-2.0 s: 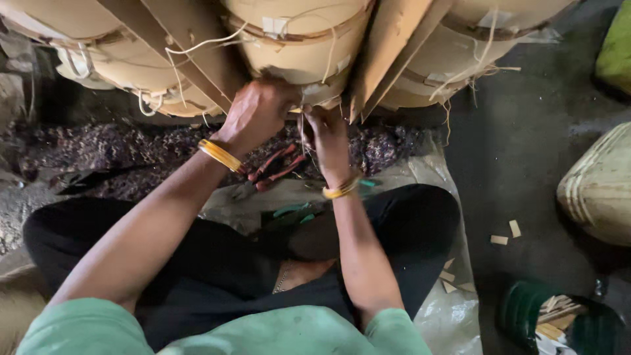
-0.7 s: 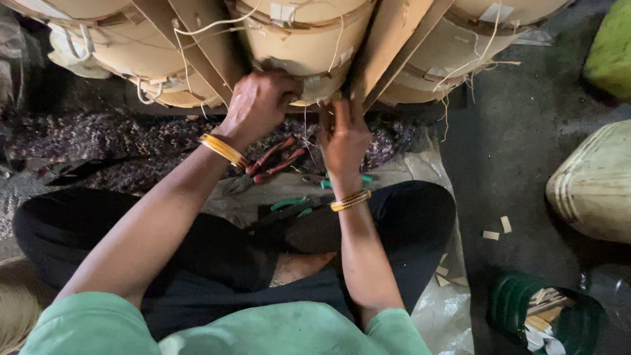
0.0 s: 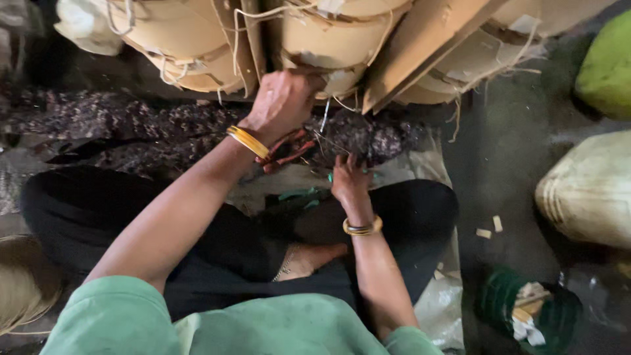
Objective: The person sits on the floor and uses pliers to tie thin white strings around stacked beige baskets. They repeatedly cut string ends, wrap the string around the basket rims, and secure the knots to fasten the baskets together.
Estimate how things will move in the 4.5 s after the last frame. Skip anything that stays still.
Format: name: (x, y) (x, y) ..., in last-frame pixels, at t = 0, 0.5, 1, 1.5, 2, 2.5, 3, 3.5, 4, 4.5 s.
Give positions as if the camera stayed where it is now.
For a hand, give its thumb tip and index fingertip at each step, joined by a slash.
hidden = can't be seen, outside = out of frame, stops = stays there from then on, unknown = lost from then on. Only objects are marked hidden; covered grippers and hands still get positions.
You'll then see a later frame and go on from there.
green-handled cutting pliers: (347, 177) (332, 156) (304, 160) (317, 130) (321, 126) (318, 156) (339, 145) (333, 147) stops
left hand: (310, 93)/(321, 83) (321, 95)/(321, 82) (324, 91)/(320, 86) (318, 94)/(317, 90) (319, 93)/(319, 90) (322, 94)/(322, 82) (315, 86)/(320, 75) (350, 10)/(368, 16) (301, 85)/(313, 91) (299, 104)/(311, 98)
right hand: (339, 174)/(344, 153) (326, 165)/(334, 167) (296, 149)/(298, 148) (306, 132)/(304, 125) (306, 124)/(302, 124) (304, 147)/(303, 147) (337, 153)/(349, 145) (302, 199)/(296, 184) (299, 199)/(290, 184) (368, 82)/(368, 77)

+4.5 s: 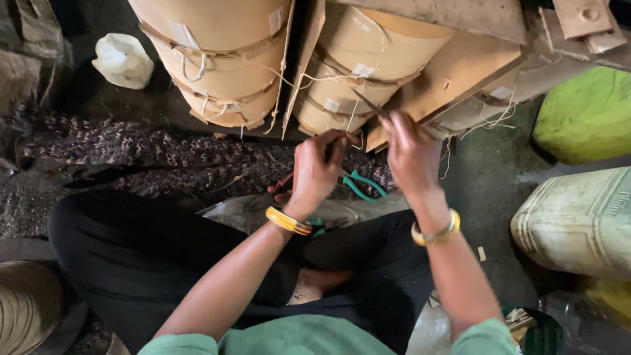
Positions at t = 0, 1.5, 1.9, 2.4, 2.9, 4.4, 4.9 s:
green-handled cutting pliers: (359, 183) (359, 183) (359, 183) (359, 183) (359, 183) (356, 180) (332, 195)
small dark knife blade: (371, 106) (370, 186) (389, 122) (339, 120) (392, 92) hidden hidden
left hand: (341, 143)/(350, 139) (334, 120)/(349, 134) (305, 193)/(305, 189) (306, 153)/(309, 150) (311, 157)/(310, 157) (313, 149)/(319, 167) (307, 167)/(313, 177)
right hand: (393, 127)/(392, 122) (384, 188)/(380, 186) (393, 142)/(387, 143) (354, 131)/(357, 132) (351, 117)/(355, 119) (360, 192)/(367, 175) (328, 198)/(327, 198)

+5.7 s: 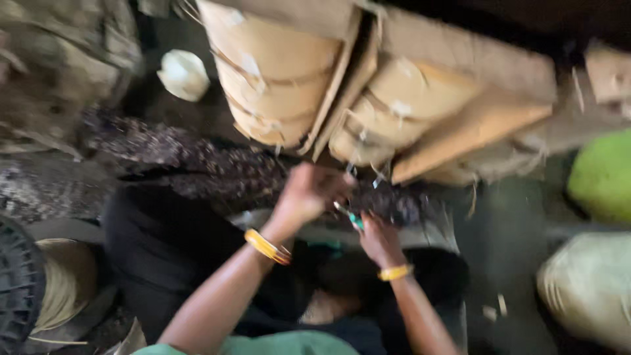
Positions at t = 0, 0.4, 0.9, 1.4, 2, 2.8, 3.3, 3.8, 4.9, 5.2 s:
green-handled cutting pliers: (353, 218) (358, 210) (356, 206) (348, 210) (336, 226) (330, 226) (323, 232) (332, 223) stops
white string-like sleeve piece: hidden outside outside (316, 54) (306, 231) (308, 227) (308, 211) (308, 209) (312, 196) (302, 203)
left hand: (339, 184)/(338, 187) (229, 126)/(222, 129) outside (319, 64)/(328, 39) (314, 217)/(327, 204) (316, 220)/(330, 206) (314, 201)/(325, 184) (312, 197)/(319, 177) (313, 202)/(320, 184) (307, 199)/(316, 183)
right hand: (357, 227)/(363, 215) (352, 212)/(353, 214) (348, 213)/(355, 214) (341, 219)/(350, 218) (329, 237)/(324, 222) (323, 235)/(323, 223) (316, 241)/(317, 222) (325, 233)/(330, 222) (325, 232)/(336, 232) (330, 234)/(340, 234)

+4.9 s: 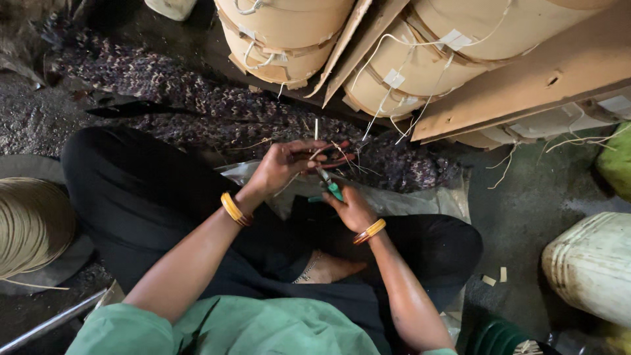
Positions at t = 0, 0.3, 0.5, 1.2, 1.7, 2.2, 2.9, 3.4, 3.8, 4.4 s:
green-handled cutting pliers: (331, 185) (331, 187) (338, 186) (337, 183) (338, 189) (335, 192) (387, 195) stops
white string-like sleeve piece: (312, 158) (300, 166) (284, 108) (280, 195) (304, 181) (305, 188) (351, 194) (384, 198) (388, 188) (391, 186)
left hand: (313, 164)/(322, 144) (305, 161)/(317, 143) (278, 134)/(295, 113) (314, 141)/(314, 134) (311, 167)/(324, 149) (319, 177)/(335, 158) (291, 160)/(298, 139) (394, 138)/(395, 130) (417, 152)/(419, 145) (420, 151)/(423, 144)
right hand: (322, 196)/(334, 195) (327, 198)/(338, 197) (332, 191)/(333, 185) (327, 197)/(336, 193) (328, 201)/(332, 199) (324, 200)/(324, 181) (347, 192)/(355, 172) (386, 180)/(386, 169) (396, 177)/(401, 166) (398, 174)/(404, 164)

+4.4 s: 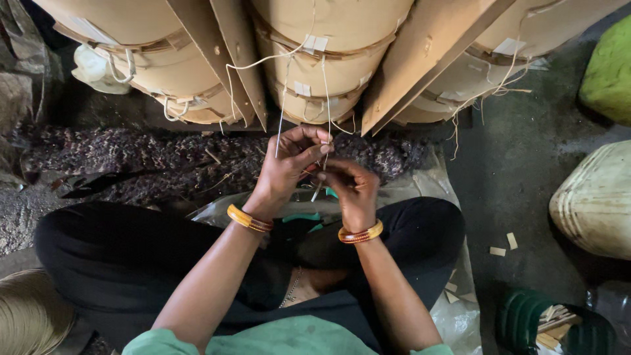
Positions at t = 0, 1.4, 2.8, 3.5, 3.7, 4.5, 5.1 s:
white string-like sleeve piece: (318, 187) (321, 158) (331, 132) (321, 109) (328, 105) (338, 87) hidden
left hand: (326, 148)/(328, 139) (303, 125)/(311, 116) (326, 72)/(317, 76) (323, 72)/(319, 70) (325, 76)/(316, 77) (340, 100)/(341, 101) (330, 72)/(325, 82)
right hand: (322, 174)/(325, 163) (325, 136)/(335, 118) (329, 94)/(326, 85) (326, 96)/(317, 91) (328, 100)/(317, 100) (344, 134)/(339, 140) (322, 144)/(320, 148)

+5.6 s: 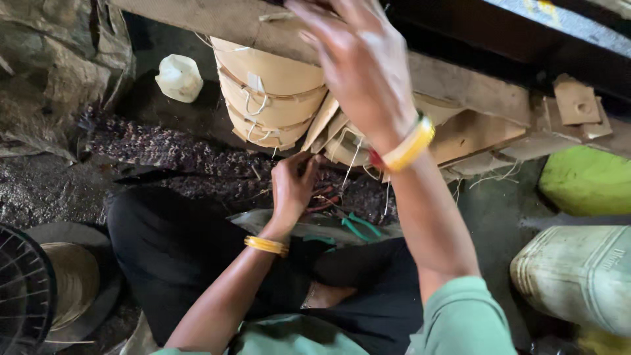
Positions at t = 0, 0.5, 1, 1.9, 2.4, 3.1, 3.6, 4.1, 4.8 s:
short white sleeve piece: (278, 17) (321, 144) (344, 212) (342, 214) (345, 207) (352, 167) (355, 153) (356, 133) hidden
left hand: (319, 159)/(317, 156) (353, 138)/(352, 140) (363, 143)/(366, 151) (361, 144)/(363, 153) (363, 142)/(365, 150) (364, 142)/(361, 148) (364, 143)/(367, 153) (364, 141)/(360, 149) (387, 144)/(376, 134)
right hand: (313, 40)/(296, 9) (318, 51)/(303, 36) (353, 202)/(351, 196) (350, 204)/(348, 198) (352, 199)/(352, 190) (363, 158)/(359, 153) (361, 158)/(355, 151) (368, 162)/(359, 160) (391, 163)/(389, 155)

